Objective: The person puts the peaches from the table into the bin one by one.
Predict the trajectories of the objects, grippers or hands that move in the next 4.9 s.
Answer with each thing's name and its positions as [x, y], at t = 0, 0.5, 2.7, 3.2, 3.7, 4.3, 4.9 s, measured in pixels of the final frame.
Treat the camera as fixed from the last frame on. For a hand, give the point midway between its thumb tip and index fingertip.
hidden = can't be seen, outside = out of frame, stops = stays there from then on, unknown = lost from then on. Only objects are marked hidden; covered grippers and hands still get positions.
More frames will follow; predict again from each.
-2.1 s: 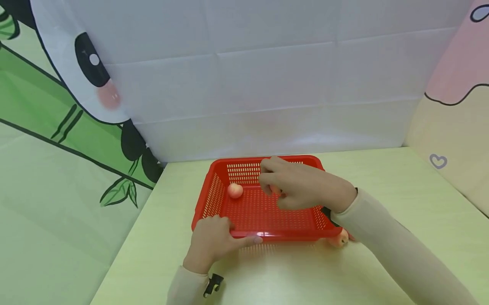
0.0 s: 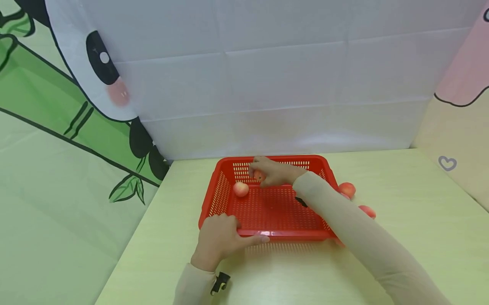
pink-red peach: [259, 175] [258, 177] hidden hidden [257, 185] stops

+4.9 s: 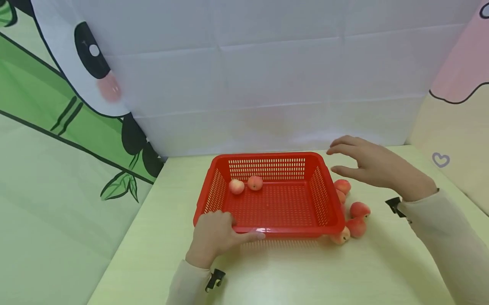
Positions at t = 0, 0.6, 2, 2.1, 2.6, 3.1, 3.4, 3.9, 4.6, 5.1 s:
pink-red peach: [360, 211] [360, 211] [359, 210] [359, 210] [360, 212] [360, 210] [361, 206] [361, 197] [366, 189] [367, 188]
right hand: [322, 164] [352, 202] [340, 214] [342, 215] [349, 217] [350, 212] [351, 209] [348, 202] [349, 195] [347, 192]

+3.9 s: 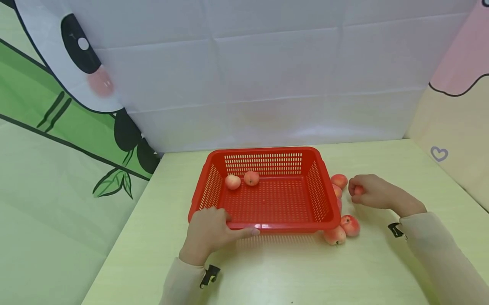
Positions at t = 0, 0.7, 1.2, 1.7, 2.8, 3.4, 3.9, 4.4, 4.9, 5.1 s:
pink-red peach: [358, 191] [363, 182] [364, 181] [365, 179] [347, 191] [324, 187] [288, 167] [263, 151] stops
right hand: [345, 196] [346, 189] [344, 186] [345, 184] [326, 192] [303, 185] [272, 167] [250, 154] [249, 155] [250, 159]

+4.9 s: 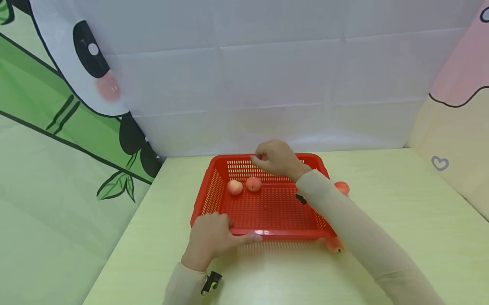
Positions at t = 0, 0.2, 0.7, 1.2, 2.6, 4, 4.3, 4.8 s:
pink-red peach: [264, 158] [265, 160] [264, 169] [265, 171] [266, 179] [267, 182] stops
right hand: [252, 161] [253, 165] [253, 173] [255, 172] [255, 180] stops

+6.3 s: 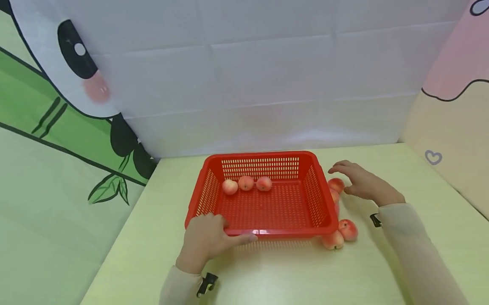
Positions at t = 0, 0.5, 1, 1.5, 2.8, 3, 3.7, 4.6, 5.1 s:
pink-red peach: [335, 186] [338, 187] [339, 188] [342, 188] hidden hidden hidden [354, 174] [328, 160]
right hand: [330, 181] [324, 192] [324, 195] [329, 194] [338, 185] [338, 185] [339, 176] [332, 173] [301, 155]

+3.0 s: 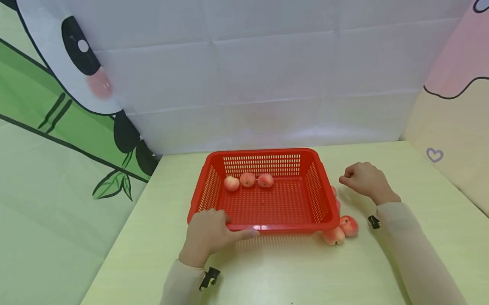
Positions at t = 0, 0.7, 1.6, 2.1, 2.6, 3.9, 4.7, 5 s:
pink-red peach: hidden hidden [356, 170] [331, 156] [278, 141] [270, 154] [271, 164] [273, 168]
right hand: [339, 182] [340, 173] [333, 170] [303, 152] [259, 142] [255, 156] [260, 171] [262, 172]

